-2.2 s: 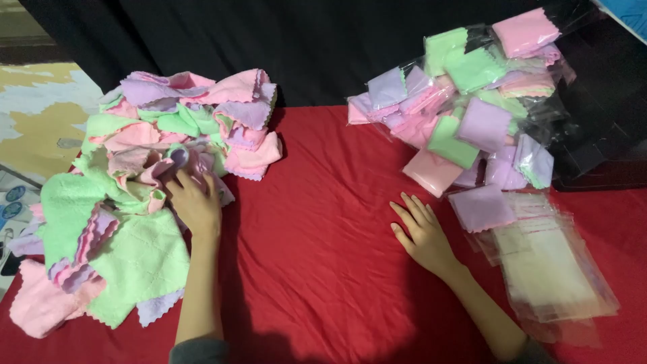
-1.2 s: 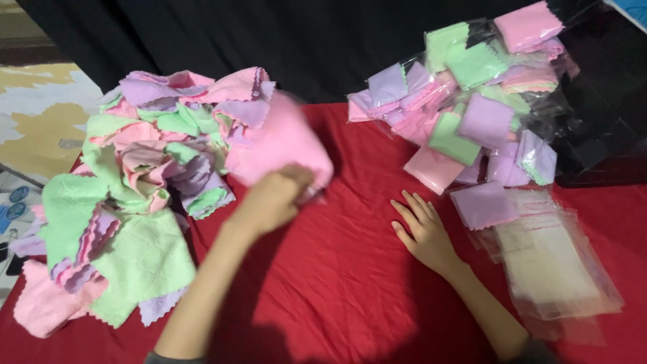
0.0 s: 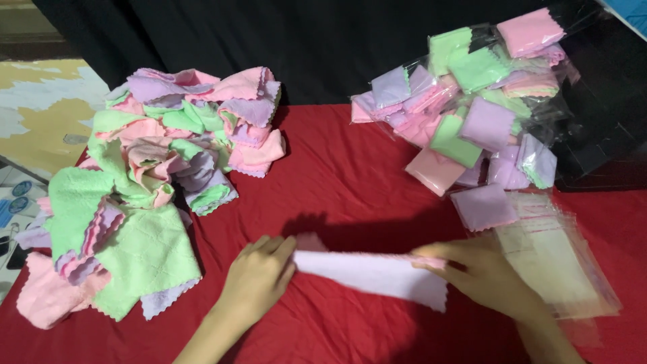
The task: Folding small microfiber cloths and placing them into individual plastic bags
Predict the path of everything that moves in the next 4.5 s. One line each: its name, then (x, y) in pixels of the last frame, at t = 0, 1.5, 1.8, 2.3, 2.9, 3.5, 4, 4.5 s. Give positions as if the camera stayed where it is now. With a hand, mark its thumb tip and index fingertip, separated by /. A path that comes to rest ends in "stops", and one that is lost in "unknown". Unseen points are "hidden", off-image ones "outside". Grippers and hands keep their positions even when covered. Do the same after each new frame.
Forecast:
pink and lilac microfiber cloth: (369, 275) (345, 224) (345, 223) (358, 222) stops
left hand: (291, 265)/(291, 245) (283, 194)/(281, 195) (283, 193)/(280, 194) (306, 178)/(302, 171) (346, 177)/(341, 175) (347, 232)/(333, 201) (370, 225)/(366, 204) (414, 200)/(396, 202)
right hand: (426, 264)/(412, 259) (284, 276)/(283, 262) (294, 261)/(276, 256) (329, 263)/(330, 257) (373, 260)/(370, 257) (371, 265)/(370, 262) (407, 237)/(408, 241) (402, 251)/(418, 259)

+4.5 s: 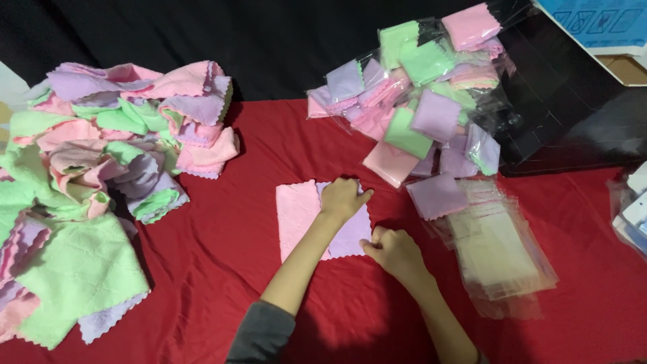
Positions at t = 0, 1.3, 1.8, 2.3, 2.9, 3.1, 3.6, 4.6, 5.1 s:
pink and lilac microfiber cloth: (323, 219) (302, 218) (301, 222) (302, 221) (300, 223) (300, 221) (309, 223) stops
left hand: (373, 194)/(356, 197) (287, 198)/(285, 192) (284, 205)/(278, 184) (296, 246)/(283, 208) (273, 250)/(286, 225) (280, 252)/(286, 227) (294, 247)/(292, 243) (296, 238)/(288, 214) (294, 251)/(294, 221)
right hand: (363, 246)/(378, 252) (298, 255)/(294, 250) (313, 247)/(303, 232) (312, 223)/(310, 193) (330, 246)/(317, 230) (327, 235)/(319, 228) (335, 229)/(332, 224) (320, 234)/(313, 207) (328, 240)/(318, 218)

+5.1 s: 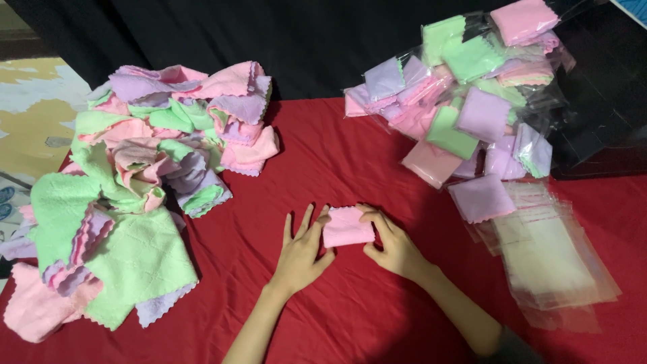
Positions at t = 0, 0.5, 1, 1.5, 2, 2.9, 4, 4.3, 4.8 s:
clear plastic bag: hidden hidden hidden (554, 257) (365, 245) (321, 208) (310, 225) (303, 221) (290, 215)
left hand: (332, 249)/(332, 220) (327, 232)/(319, 237) (292, 223)/(288, 207) (293, 223)/(290, 208) (304, 230)/(335, 243) (317, 235)/(311, 238) (307, 226)/(325, 215) (304, 225)/(317, 213) (286, 215)/(295, 205)
right hand: (366, 240)/(357, 218) (366, 228)/(370, 216) (511, 227)/(524, 203) (569, 236)/(575, 229) (359, 255)/(341, 254) (352, 253)/(347, 236) (335, 273)/(329, 243) (341, 266)/(334, 246) (350, 240)/(361, 218)

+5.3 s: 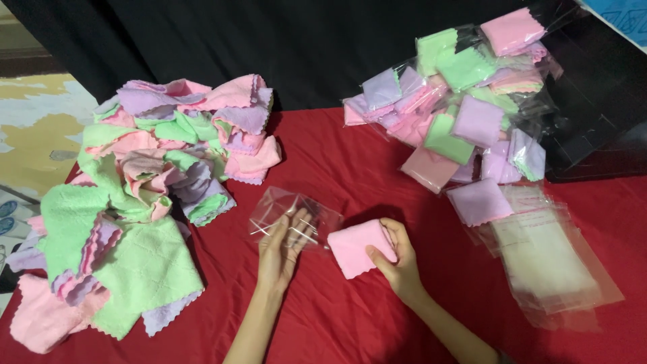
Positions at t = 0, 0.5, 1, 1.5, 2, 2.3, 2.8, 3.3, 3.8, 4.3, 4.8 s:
pink and lilac microfiber cloth: (361, 248) (366, 236) (369, 237) (361, 247) (355, 253) (365, 248) (357, 258) (358, 259) (357, 266) (339, 234) (348, 235)
clear plastic bag: (295, 219) (311, 220) (307, 225) (308, 219) (310, 221) (305, 221) (308, 220) (310, 221) (323, 223) (301, 206) (331, 199)
left hand: (287, 220)/(294, 210) (316, 235)/(319, 209) (321, 239)/(324, 213) (311, 229)/(324, 210) (309, 230)/(326, 210) (310, 232)/(327, 213) (335, 250)/(319, 210) (338, 249)/(324, 207) (345, 256)/(338, 214) (325, 245)/(317, 217) (316, 235)/(332, 229)
right hand: (369, 250)/(378, 224) (376, 238)/(384, 217) (379, 238)/(388, 222) (377, 234)/(366, 221) (364, 242)/(365, 225) (374, 235)/(378, 222) (366, 241)/(370, 230) (364, 242)/(373, 212) (360, 248)/(370, 246) (367, 255)/(372, 216) (370, 247)/(361, 234)

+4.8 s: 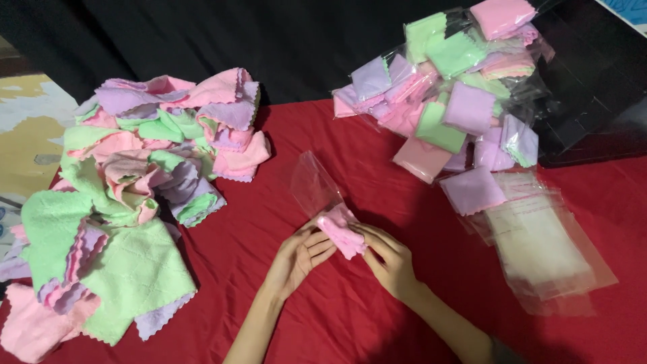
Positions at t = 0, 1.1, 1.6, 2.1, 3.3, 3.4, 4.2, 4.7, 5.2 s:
pink and lilac microfiber cloth: (341, 231) (342, 230) (325, 238) (328, 231) (303, 230) (304, 222) (440, 70) (443, 57) (443, 57)
clear plastic bag: (321, 194) (332, 202) (306, 217) (321, 220) (313, 226) (313, 214) (445, 69) (449, 55) (449, 55)
left hand: (308, 232)/(324, 225) (330, 253)/(336, 229) (290, 222)/(323, 207) (304, 232)/(340, 227) (292, 222)/(289, 216) (291, 223)/(284, 218) (274, 216)/(283, 206) (270, 215)/(279, 204) (256, 215)/(261, 204)
right hand: (362, 242)/(352, 230) (352, 249)/(345, 236) (341, 260)/(323, 250) (325, 287)/(323, 240) (382, 223)/(361, 209) (370, 227)/(368, 201) (472, 77)/(474, 75) (470, 99)/(492, 79) (346, 252)/(337, 228)

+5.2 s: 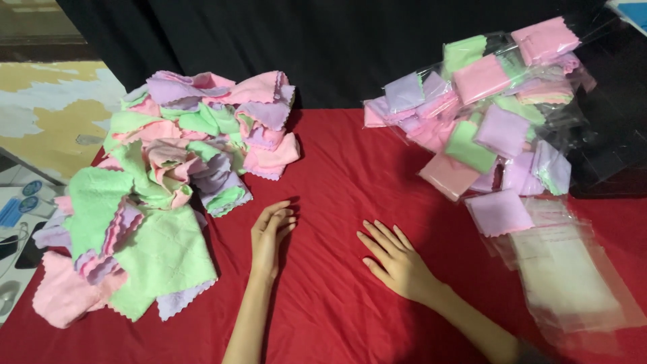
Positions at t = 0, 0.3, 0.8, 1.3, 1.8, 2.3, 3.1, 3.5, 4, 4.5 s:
mint green microfiber cloth: (202, 152) (202, 152) (202, 150) (136, 130) (219, 72) (402, 309) (401, 322) (401, 320) (369, 236) (371, 235)
left hand: (282, 214)/(288, 203) (259, 205)/(251, 182) (232, 157)/(211, 153) (115, 104)/(99, 92) (192, 46)/(185, 33) (370, 274)/(400, 289) (311, 304)/(352, 314) (306, 281)/(333, 262) (305, 203)/(298, 207) (337, 227)/(322, 203)
right hand: (367, 260)/(360, 235) (367, 259)/(359, 234) (368, 258)/(360, 233) (367, 259)/(359, 233) (368, 260)/(360, 235) (407, 244)/(390, 216) (458, 317)/(457, 312) (461, 266)/(455, 258) (421, 203)/(424, 194) (399, 222)/(409, 194)

